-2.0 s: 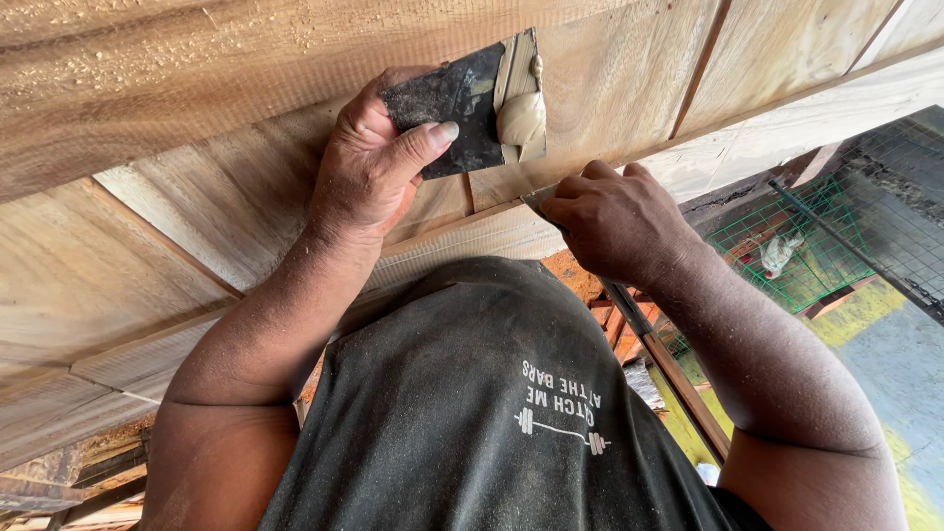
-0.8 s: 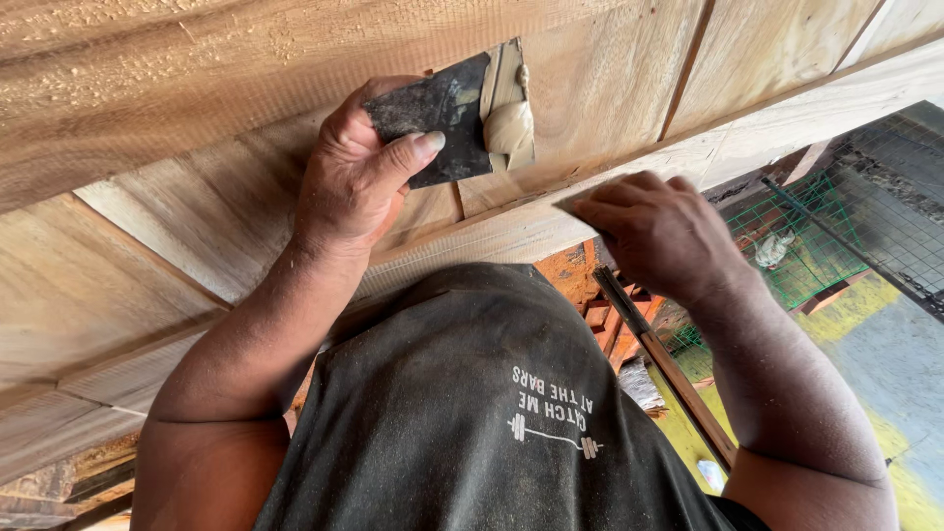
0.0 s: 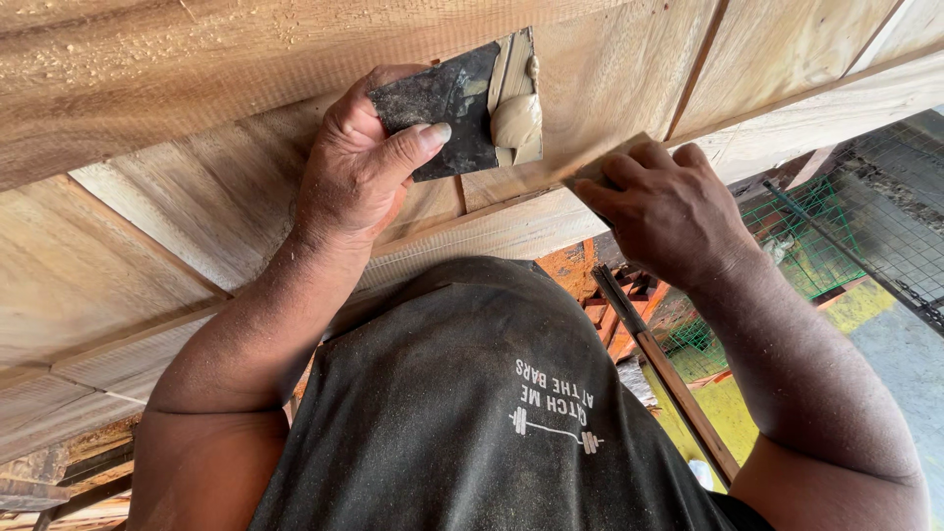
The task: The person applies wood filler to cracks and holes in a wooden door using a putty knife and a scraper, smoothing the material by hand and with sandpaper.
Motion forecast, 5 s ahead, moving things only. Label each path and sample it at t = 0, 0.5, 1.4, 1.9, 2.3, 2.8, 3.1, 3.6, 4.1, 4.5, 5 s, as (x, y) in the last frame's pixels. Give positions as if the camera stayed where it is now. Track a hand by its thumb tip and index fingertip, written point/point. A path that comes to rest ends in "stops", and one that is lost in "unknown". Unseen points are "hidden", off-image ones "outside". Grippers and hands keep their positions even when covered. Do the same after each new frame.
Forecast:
dark metal scraper with a blob of filler: (460, 108) (463, 122) (470, 103) (473, 112) (473, 118) (473, 127) (472, 125) (470, 122) (467, 123) (466, 120) (462, 116)
thin metal putty scraper: (608, 173) (615, 162) (585, 186) (610, 172) (605, 180) (607, 173) (613, 161) (587, 163) (557, 171) (545, 192) (535, 196)
left hand: (441, 137)/(434, 83) (446, 144)/(446, 94) (456, 133)/(452, 80) (457, 140)/(452, 83) (458, 143)/(455, 92) (458, 146)/(459, 105) (457, 148)/(458, 102) (453, 146)/(453, 98) (450, 146)/(446, 98) (449, 142)/(448, 94) (446, 140)/(445, 84)
right hand: (614, 213)/(574, 186) (623, 196)/(592, 173) (592, 214)/(560, 185) (615, 209)/(578, 182) (603, 227)/(565, 194) (611, 210)/(570, 183) (636, 180)/(603, 162) (607, 145)/(590, 151) (575, 170)/(562, 169) (575, 182)/(555, 188) (539, 224)/(510, 197)

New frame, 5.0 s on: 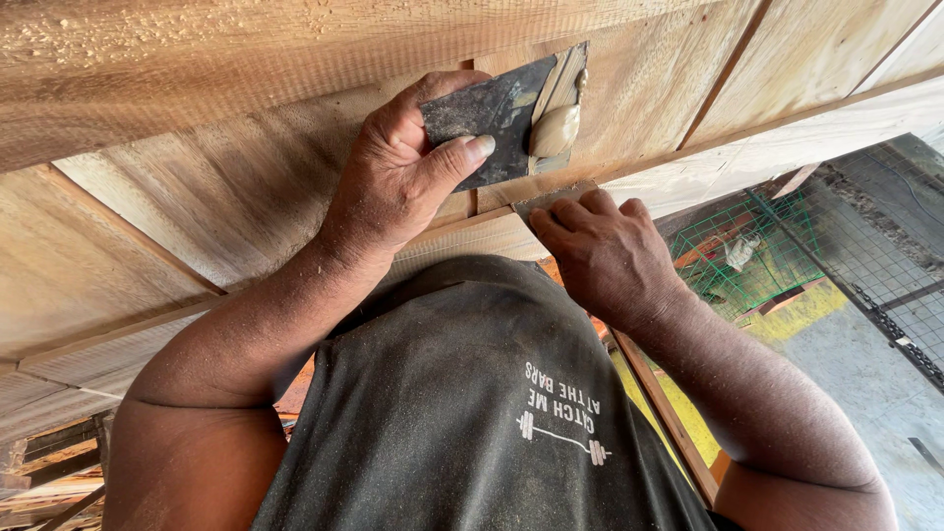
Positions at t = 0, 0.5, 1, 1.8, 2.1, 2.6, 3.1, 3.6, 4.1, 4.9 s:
dark metal scraper with a blob of filler: (506, 121) (482, 104) (481, 106) (472, 103) (480, 108) (477, 107) (491, 108) stops
thin metal putty scraper: (555, 208) (548, 207) (532, 207) (571, 196) (579, 203) (595, 193) (597, 186) (619, 186) (593, 195) (608, 229)
left hand: (485, 144)/(492, 85) (466, 131)/(467, 80) (465, 133)/(467, 74) (454, 134)/(454, 74) (463, 135)/(466, 75) (464, 134)/(466, 81) (470, 134)/(477, 75) (466, 139)/(472, 81) stops
right hand: (556, 237)/(529, 206) (573, 206)/(541, 204) (565, 211)/(527, 201) (594, 201)/(553, 190) (581, 239)/(551, 201) (598, 252)/(569, 193) (596, 241)/(567, 204) (611, 229)/(585, 194) (612, 214)/(576, 184) (600, 268)/(575, 231)

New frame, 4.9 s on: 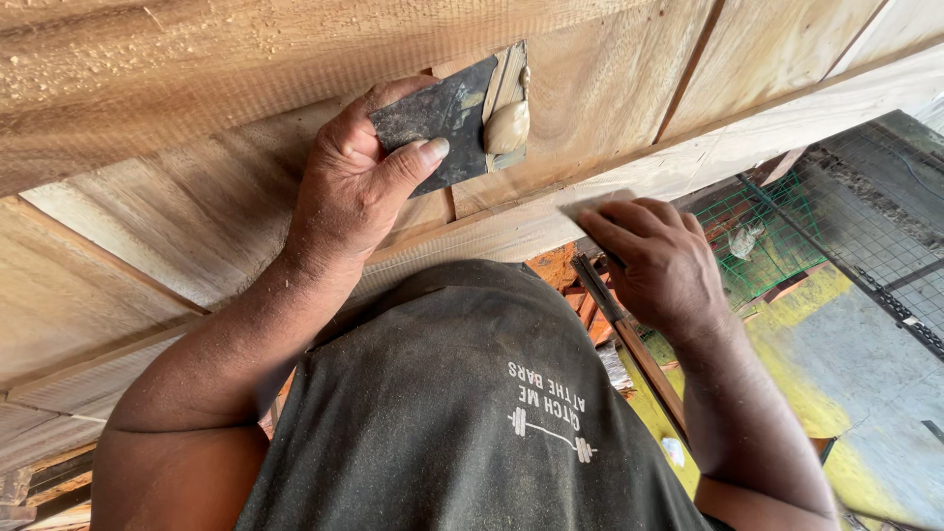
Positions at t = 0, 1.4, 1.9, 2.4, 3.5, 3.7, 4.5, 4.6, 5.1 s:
dark metal scraper with a blob of filler: (454, 121) (478, 149) (471, 139) (462, 136) (447, 127) (443, 126) (335, 185) (298, 220) outside
thin metal putty scraper: (599, 218) (576, 187) (587, 202) (597, 214) (564, 192) (591, 193) (616, 232) (635, 221) (511, 322)
left hand: (441, 147)/(440, 91) (462, 167)/(468, 112) (455, 162)/(465, 110) (448, 159)/(452, 106) (434, 156)/(432, 97) (432, 154)/(430, 93) (323, 222)/(315, 183) (280, 263)/(263, 230) outside
right hand: (595, 259)/(566, 225) (564, 225)/(553, 193) (567, 234)/(558, 202) (582, 228)/(572, 206) (576, 205)/(535, 194) (594, 206)/(575, 187) (626, 249)/(615, 228) (632, 240)/(623, 217) (520, 327)/(492, 303)

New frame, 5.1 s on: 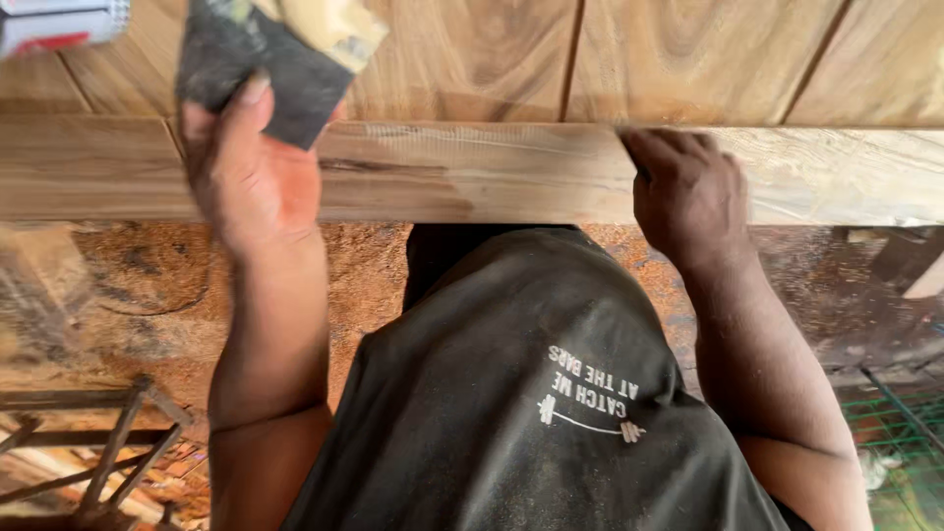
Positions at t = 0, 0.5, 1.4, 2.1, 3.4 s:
dark metal scraper with a blob of filler: (276, 56) (324, 163) (153, 134) outside (76, 94)
thin metal putty scraper: (634, 148) (569, 152) (222, 193) (185, 161) (157, 160)
left hand: (247, 91)/(224, 56) (314, 194)/(295, 157) (145, 163)/(139, 134) outside (30, 101)/(68, 110)
right hand: (642, 149)/(625, 128) (609, 176)/(569, 158) (228, 215)/(193, 167) (195, 87)/(163, 118) (209, 217)/(146, 177)

